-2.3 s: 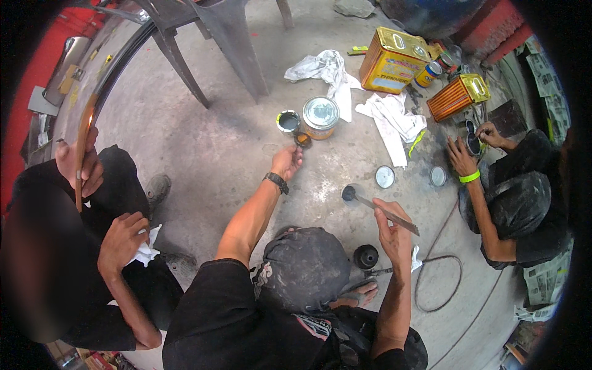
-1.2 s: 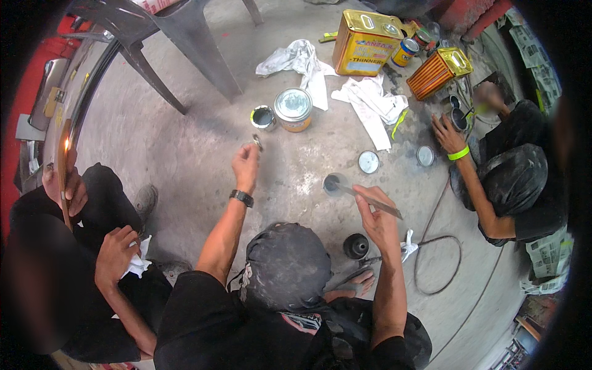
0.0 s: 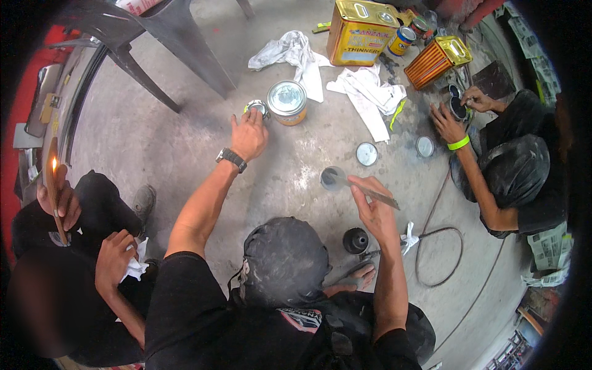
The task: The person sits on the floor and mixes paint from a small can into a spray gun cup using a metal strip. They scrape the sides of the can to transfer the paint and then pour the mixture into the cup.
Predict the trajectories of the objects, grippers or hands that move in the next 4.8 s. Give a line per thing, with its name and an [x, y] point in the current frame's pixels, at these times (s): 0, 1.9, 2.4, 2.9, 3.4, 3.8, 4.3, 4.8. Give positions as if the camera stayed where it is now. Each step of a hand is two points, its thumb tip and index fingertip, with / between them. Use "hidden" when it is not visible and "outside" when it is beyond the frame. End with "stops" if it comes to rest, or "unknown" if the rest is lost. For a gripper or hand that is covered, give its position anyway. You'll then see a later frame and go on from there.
flat metal mixing strip: [370, 192] [381, 157] [404, 195] [403, 173] [414, 130] [365, 145] [359, 146] [356, 153]
clear plastic mixing cup: [332, 179] [372, 153] [390, 170] [391, 162] [388, 156] [343, 162] [334, 162] [332, 169]
small blue and yellow can: [401, 41] [401, 41] [387, 28] [394, 58] [324, 152] [304, 154] stops
shiny round can lid: [407, 33] [407, 33] [389, 20] [397, 52] [327, 149] [303, 150] [300, 153] [301, 155]
left hand: [263, 129]/[257, 112] [393, 61]/[390, 40] [391, 41]/[390, 20] [393, 63]/[397, 41] [309, 157]/[323, 128] [287, 159]/[301, 128] [286, 167]/[302, 139] [280, 161]/[305, 144]
right hand: [355, 188]/[352, 177] [380, 154]/[377, 157] [395, 184]/[395, 179] [401, 168]/[397, 177] [402, 146]/[401, 151] [356, 157]/[356, 162] [344, 157]/[350, 163] [342, 163]/[346, 169]

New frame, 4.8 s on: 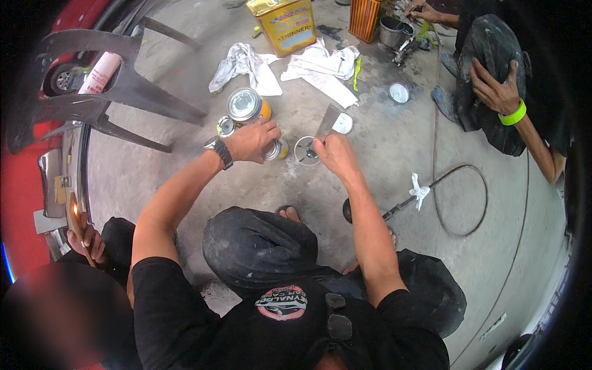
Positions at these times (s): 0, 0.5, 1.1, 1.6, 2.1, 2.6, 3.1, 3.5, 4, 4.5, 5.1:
flat metal mixing strip: [325, 128] [324, 135] [319, 135] [298, 151] [297, 168] [296, 173] [293, 171] [295, 170] [301, 167] [296, 169] [296, 169]
clear plastic mixing cup: [308, 151] [307, 160] [305, 163] [303, 187] [311, 210] [311, 212] [310, 217] [312, 214] [321, 210] [317, 215] [317, 206]
small blue and yellow can: [276, 149] [275, 149] [272, 146] [269, 147] [267, 146] [264, 147] [264, 146] [264, 146] [268, 145] stops
left hand: [260, 161]/[275, 138] [261, 164]/[273, 138] [262, 163]/[266, 136] [269, 160]/[260, 129] [269, 159]/[259, 131] [269, 157]/[260, 131] [269, 157]/[260, 128] [267, 157]/[263, 126] [271, 155]/[266, 131] [268, 155]/[265, 128] [265, 154]/[266, 129]
right hand: [314, 142]/[322, 146] [314, 151]/[322, 155] [313, 152]/[322, 156] [303, 170]/[312, 170] [306, 192]/[318, 197] [305, 198]/[317, 201] [302, 200]/[310, 202] [307, 198]/[315, 198] [313, 194]/[324, 195] [306, 198]/[316, 200] [308, 195]/[317, 193]

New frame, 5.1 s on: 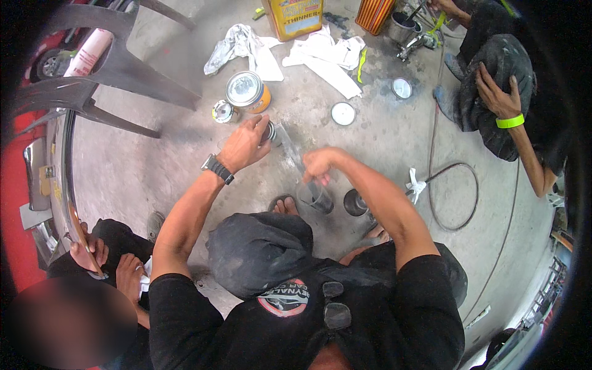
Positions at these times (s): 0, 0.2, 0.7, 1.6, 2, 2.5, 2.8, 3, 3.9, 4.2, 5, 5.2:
flat metal mixing strip: [294, 157] [291, 156] [294, 156] [292, 156] [292, 154] [314, 141] [330, 132] [340, 127] [367, 120] [343, 125] [329, 123] [330, 125]
clear plastic mixing cup: [314, 196] [314, 203] [317, 198] [317, 198] [313, 195] [320, 183] [325, 172] [328, 172] [326, 137] [314, 142] [308, 145] [309, 146]
small blue and yellow can: [270, 134] [266, 138] [265, 135] [271, 135] [269, 134] [270, 135] [270, 136] [266, 137] [263, 134] [272, 144] [286, 151] [287, 150]
shiny round can lid: [266, 132] [263, 137] [262, 133] [266, 133] [265, 129] [264, 129] [261, 123] [247, 101] [243, 87] stops
left hand: [264, 141]/[266, 115] [262, 147]/[267, 116] [267, 146]/[261, 118] [265, 143]/[263, 119] [265, 139]/[262, 117] [262, 138]/[261, 114] [264, 132]/[260, 108] [255, 107]/[242, 87] [280, 140]/[259, 124] [284, 155]/[265, 129] [283, 166]/[278, 133] [281, 167]/[279, 132]
right hand: [307, 184]/[315, 183] [305, 187]/[312, 186] [308, 185]/[315, 185] [307, 186]/[316, 184] [304, 182]/[316, 182] [317, 164]/[330, 169] [326, 155]/[338, 163] [331, 150]/[344, 161] [339, 126]/[338, 125] [324, 133]/[332, 141] [318, 136]/[325, 145] [319, 137]/[326, 148]

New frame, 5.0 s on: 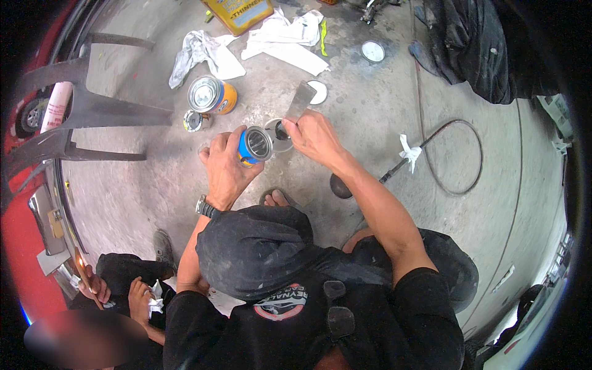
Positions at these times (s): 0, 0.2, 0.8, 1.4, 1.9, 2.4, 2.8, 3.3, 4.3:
flat metal mixing strip: [296, 107] [297, 109] [293, 108] [303, 104] [321, 101] [319, 102] [311, 108] [314, 102] [399, 119]
clear plastic mixing cup: [279, 135] [281, 136] [278, 136] [280, 135] [289, 127] [289, 126] [286, 134] [288, 134] [354, 125]
small blue and yellow can: [253, 147] [254, 146] [254, 147] [243, 143] [232, 127] outside stops
left hand: [259, 162]/[244, 130] [256, 163]/[245, 129] [255, 164]/[245, 129] [262, 153]/[239, 128] [250, 127]/[227, 120] [215, 111]/[196, 108] [201, 109]/[185, 105] [189, 79]/[173, 69] outside
right hand: [286, 124]/[297, 131] [287, 124]/[300, 133] [285, 124]/[297, 132] [290, 122]/[298, 129] [299, 117]/[317, 131] [296, 114]/[303, 118] [294, 123]/[299, 125] [297, 121]/[308, 129] [368, 119]/[364, 115]

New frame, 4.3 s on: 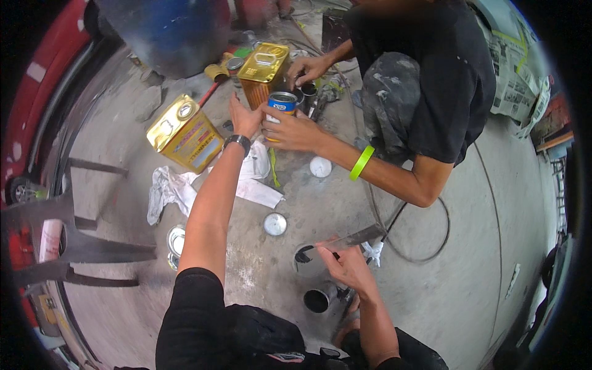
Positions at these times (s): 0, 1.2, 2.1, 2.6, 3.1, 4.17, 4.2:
flat metal mixing strip: [350, 241] [332, 248] [318, 207] [292, 185] [297, 201] [286, 234] [285, 234]
clear plastic mixing cup: [311, 259] [301, 270] [288, 240] [278, 229] [294, 240] [289, 266] [289, 268]
gold tin with orange striped side: [263, 76] [238, 131] [236, 276] [242, 293] [245, 288] [232, 299] [231, 299]
left hand: [263, 103]/[231, 92] [243, 144]/[212, 133] [247, 295]/[210, 274] [251, 308]/[212, 253] [248, 276]/[219, 241] [200, 294]/[231, 277] [202, 294]/[232, 278]
right hand: [321, 251]/[319, 246] [313, 261]/[323, 270] [298, 226]/[313, 231] [284, 217]/[301, 217] [297, 225]/[311, 223] [291, 255]/[300, 252] [291, 256]/[301, 254]

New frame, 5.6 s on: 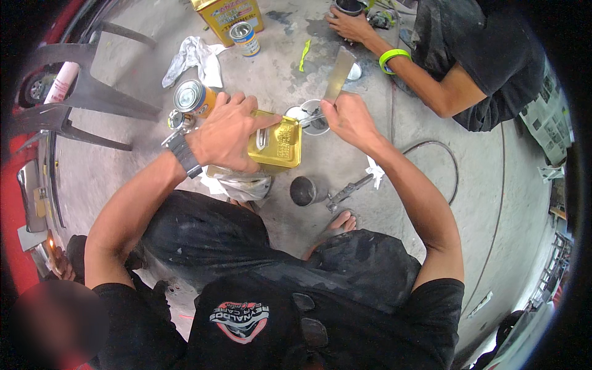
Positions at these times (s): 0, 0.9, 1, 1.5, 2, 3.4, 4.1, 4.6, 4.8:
flat metal mixing strip: [336, 83] [334, 76] [334, 76] [348, 67] [327, 65] [307, 91] [296, 108] stops
clear plastic mixing cup: [314, 117] [300, 120] [300, 118] [306, 111] [287, 114] [279, 118] stops
gold tin with orange striped side: [264, 144] [239, 152] [236, 146] [254, 72] [241, 71] stops
left hand: [250, 165]/[276, 117] [220, 175]/[241, 120] [219, 169]/[231, 112] [242, 89]/[231, 43] [262, 130]/[244, 56] [286, 136]/[279, 94] [287, 140]/[282, 102] stops
right hand: [323, 104]/[331, 112] [312, 103]/[328, 114] [313, 101]/[328, 113] [320, 96]/[332, 110] [299, 97]/[318, 112] [287, 110]/[296, 107] [286, 125]/[294, 123] [287, 125]/[294, 122] [285, 123]/[292, 118]

